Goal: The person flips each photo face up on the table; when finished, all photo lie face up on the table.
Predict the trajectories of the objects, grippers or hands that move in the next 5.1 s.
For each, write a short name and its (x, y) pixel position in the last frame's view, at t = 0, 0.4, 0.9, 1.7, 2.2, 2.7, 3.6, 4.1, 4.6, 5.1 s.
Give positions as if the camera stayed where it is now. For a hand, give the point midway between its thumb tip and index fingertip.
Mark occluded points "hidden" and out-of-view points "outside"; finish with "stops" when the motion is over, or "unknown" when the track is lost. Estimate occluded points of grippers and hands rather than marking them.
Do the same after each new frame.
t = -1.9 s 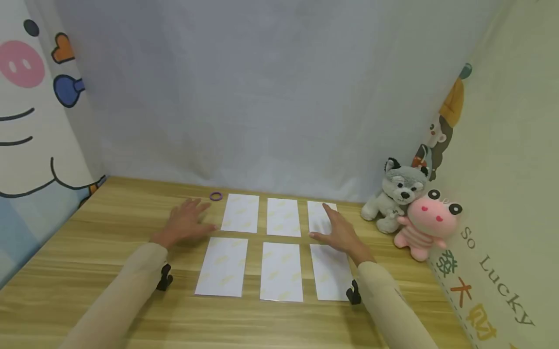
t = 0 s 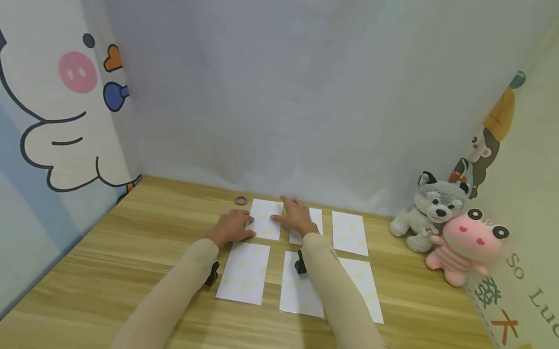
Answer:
dark waterfall landscape photo: (265, 219) (265, 219) (265, 217) (266, 217) (268, 212) (271, 209) (275, 209) (272, 210) (272, 210) (269, 203)
left hand: (253, 224) (252, 224) (252, 224) (251, 224) (256, 221) (268, 223) (275, 209) (269, 203) (265, 203) (260, 196)
right hand: (273, 204) (273, 203) (275, 191) (276, 195) (281, 193) (285, 191) (287, 187) (283, 185) (284, 188) (287, 196)

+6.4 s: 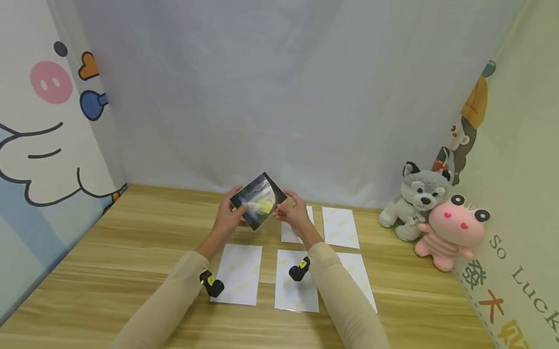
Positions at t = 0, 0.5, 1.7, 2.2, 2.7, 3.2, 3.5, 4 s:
dark waterfall landscape photo: (259, 201) (260, 207) (257, 215) stops
left hand: (244, 194) (242, 207) (240, 221) (238, 223) (238, 225) (238, 225) (239, 221) (270, 223)
right hand: (278, 197) (279, 196) (270, 199) (267, 200) (267, 204) (277, 200) (295, 198) (303, 203)

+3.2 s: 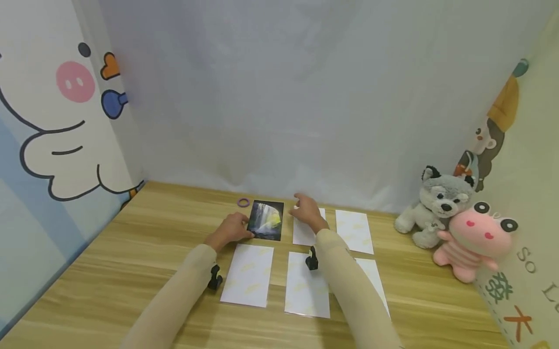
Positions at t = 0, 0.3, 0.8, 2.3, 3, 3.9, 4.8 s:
woman portrait photo: (307, 229) (307, 229) (307, 229) (313, 221) (317, 211) stops
left hand: (249, 225) (251, 221) (282, 224) (297, 233) (311, 231) (312, 228) (312, 217)
right hand: (289, 201) (307, 200) (315, 205) (316, 198) (323, 190) stops

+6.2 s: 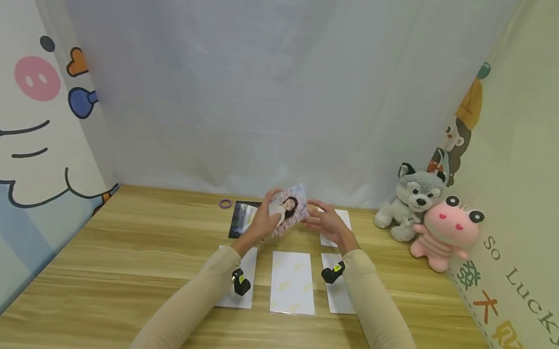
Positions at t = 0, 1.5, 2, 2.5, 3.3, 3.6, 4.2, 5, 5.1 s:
woman portrait photo: (289, 208) (293, 213) (295, 217) (291, 219) stops
left hand: (277, 200) (276, 206) (275, 219) (273, 222) (273, 228) (273, 228) (274, 228) (308, 226) (316, 229)
right hand: (303, 204) (308, 206) (309, 202) (301, 203) (297, 205) (298, 207) (306, 201) (333, 208) (333, 209)

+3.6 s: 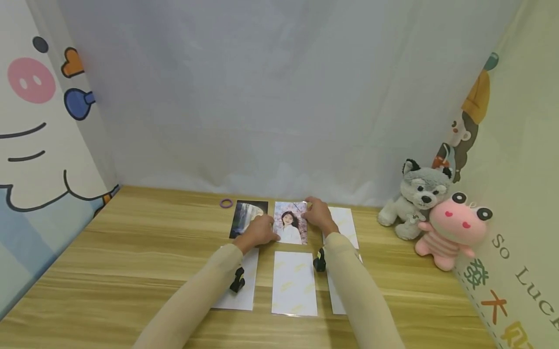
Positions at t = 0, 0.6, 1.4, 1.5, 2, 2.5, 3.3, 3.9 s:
potted plant photo: (342, 224) (342, 224) (342, 224) (342, 224) (342, 224) (340, 222) (341, 220) (338, 209)
left hand: (275, 228) (275, 228) (310, 225) (319, 228) (322, 236) (322, 237) (325, 236) (331, 232)
right hand: (300, 205) (308, 200) (336, 206) (336, 207) (337, 206) (340, 195) (339, 194) (341, 184)

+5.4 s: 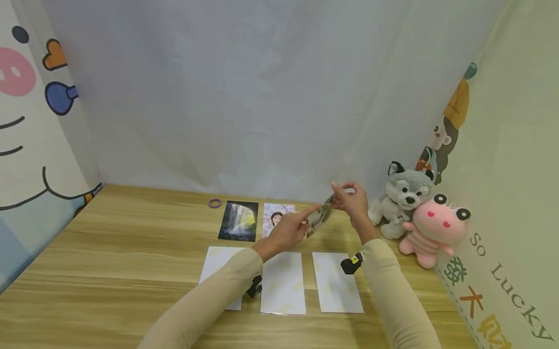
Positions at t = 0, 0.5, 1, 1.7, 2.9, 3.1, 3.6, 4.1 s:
left hand: (309, 213) (304, 212) (295, 206) (290, 206) (293, 219) (294, 222) stops
right hand: (330, 185) (330, 186) (333, 195) (329, 205) stops

